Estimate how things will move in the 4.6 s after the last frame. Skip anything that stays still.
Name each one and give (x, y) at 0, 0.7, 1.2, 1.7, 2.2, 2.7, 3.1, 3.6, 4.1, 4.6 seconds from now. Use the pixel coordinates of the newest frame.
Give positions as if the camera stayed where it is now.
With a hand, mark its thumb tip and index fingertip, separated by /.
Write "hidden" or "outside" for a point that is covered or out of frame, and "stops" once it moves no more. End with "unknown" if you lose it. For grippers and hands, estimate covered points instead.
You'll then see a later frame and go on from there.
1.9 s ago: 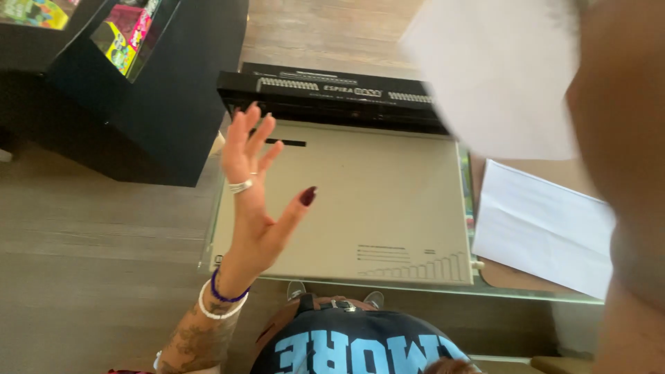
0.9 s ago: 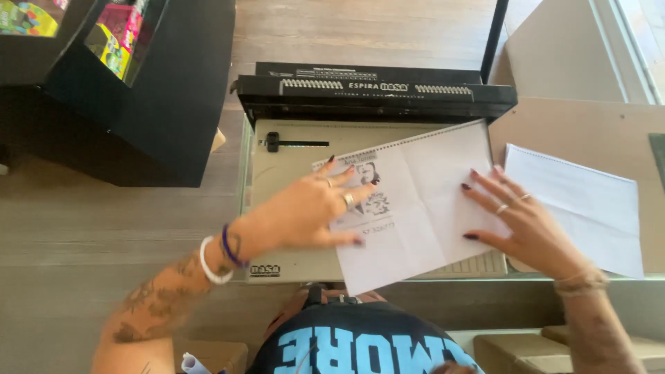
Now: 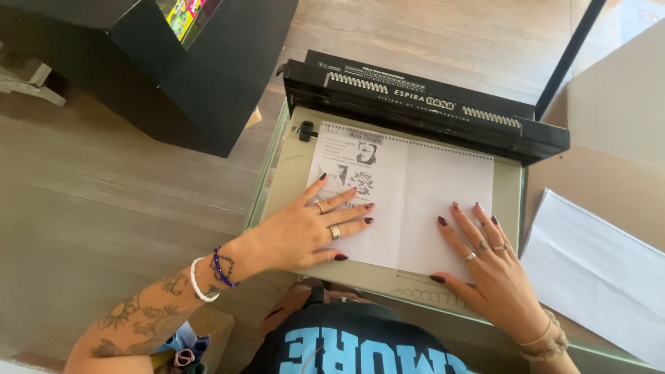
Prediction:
punched white flyer sheet with portrait pictures: (400, 201) (393, 193) (392, 191) (392, 190) (392, 190) (394, 187) stops
left hand: (340, 257)/(370, 222) (345, 221)/(360, 172) (351, 219)/(362, 166) (355, 207)/(359, 157) (353, 205)/(358, 156) (366, 203)/(368, 151) (370, 201)/(371, 150) (369, 196)/(371, 148) (369, 194)/(370, 147) (377, 188)/(380, 142)
right hand: (437, 275)/(441, 220) (430, 266)/(434, 211) (428, 262)/(434, 210) (428, 262)/(437, 209) (426, 262)/(437, 210) (425, 258)/(436, 203) (425, 259)/(436, 202) (426, 255)/(437, 200) (433, 241)/(443, 184) (431, 240)/(443, 183)

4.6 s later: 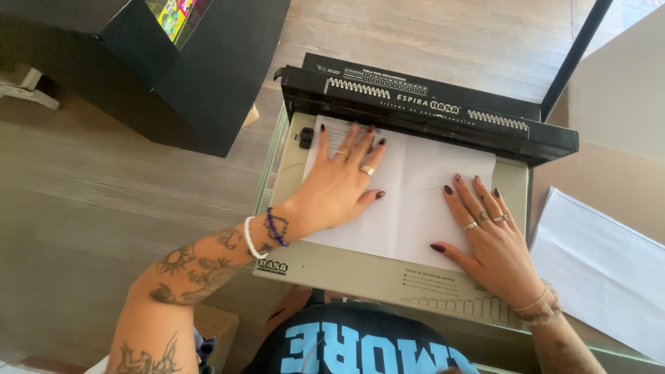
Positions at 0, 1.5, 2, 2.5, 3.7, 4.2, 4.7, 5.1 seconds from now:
punched white flyer sheet with portrait pictures: (400, 191) (394, 188) (394, 190) (391, 185) (395, 191) (393, 210) (391, 223) (403, 244)
black binding machine lever: (578, 52) hidden hidden (589, 299) hidden hidden (558, 82) (558, 82)
left hand: (380, 194)/(382, 146) (425, 225)/(432, 168) (425, 226)/(430, 172) (423, 224)/(428, 166) (410, 272)/(420, 208) (415, 298)/(428, 223) (393, 314)/(429, 244) (404, 314)/(435, 277)

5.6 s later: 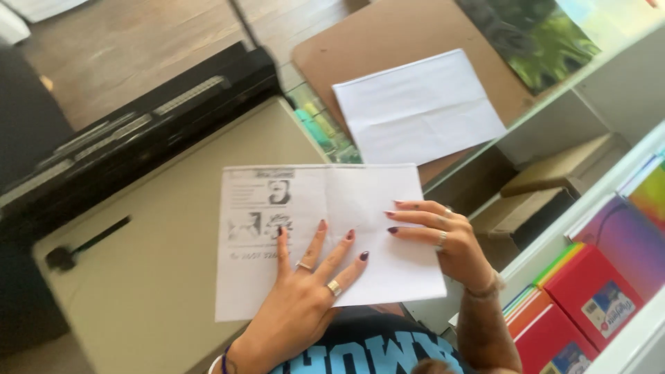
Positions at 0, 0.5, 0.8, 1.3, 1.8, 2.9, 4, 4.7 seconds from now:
punched white flyer sheet with portrait pictures: (329, 239) (404, 166) (415, 156) (446, 139) (399, 28) (530, 56) (582, 41) (520, 36)
left hand: (343, 297)/(365, 260) (401, 207)/(435, 176) (416, 195)/(446, 155) (446, 158)/(469, 118) (406, 5)/(402, 6) (512, 99)/(539, 95) outside (414, 90)/(445, 28)
right hand: (400, 254)/(395, 236) (496, 147)/(498, 124) (537, 94)/(544, 74) (541, 90)/(543, 87) (546, 110)/(543, 98) (600, 99)/(630, 70) (598, 45)/(610, 56) (550, 68)/(568, 82)

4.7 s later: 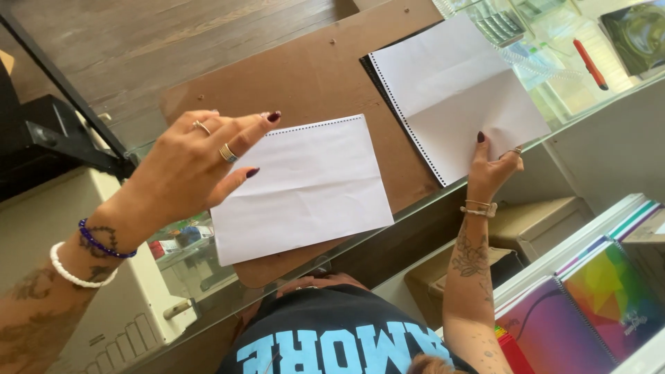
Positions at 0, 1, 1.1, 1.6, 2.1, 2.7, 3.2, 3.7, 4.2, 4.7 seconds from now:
punched sheet with grey printed form and blank back: (301, 189) (301, 189) (301, 189) (301, 189) (296, 182) (275, 184) (267, 194) (98, 180) (54, 227) (64, 299)
left hand: (254, 177)/(272, 119) (233, 223)/(249, 177) (230, 218)/(235, 169) (246, 300)/(262, 248) (225, 324)/(239, 283) (182, 340)/(201, 293) (261, 295)/(258, 212) outside outside outside
right hand: (483, 137)/(500, 157) (486, 129)/(540, 121) (481, 129)/(549, 120) (368, 237)/(359, 212) (373, 214)/(365, 215) (346, 211)/(342, 226) (308, 219)/(308, 236) (206, 219)/(220, 158) (216, 226)/(211, 209) (152, 235)/(159, 206)

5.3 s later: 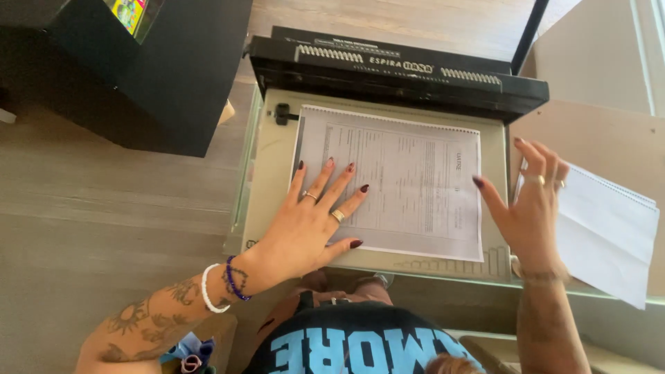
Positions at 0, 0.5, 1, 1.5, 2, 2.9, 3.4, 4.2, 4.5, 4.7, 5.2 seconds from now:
punched sheet with grey printed form and blank back: (387, 183) (372, 167) (372, 168) (373, 166) (374, 159) (377, 162) (380, 160) (375, 159) (378, 162) stops
left hand: (358, 244)/(366, 193) (347, 231)/(354, 179) (348, 232)/(350, 180) (347, 228)/(350, 176) (346, 220)/(348, 168) (358, 215)/(352, 144) (359, 214)/(352, 142) (387, 209)/(388, 141) (394, 205)/(392, 137) (401, 201)/(397, 133) (396, 195)/(392, 130)
right hand: (475, 187)/(508, 152) (445, 233)/(444, 190) (451, 232)/(451, 195) (450, 228)/(451, 191) (449, 221)/(449, 182) (438, 231)/(447, 180) (445, 224)/(450, 180) (444, 228)/(445, 187) (444, 214)/(443, 166) (425, 189)/(418, 142) (422, 185)/(417, 139)

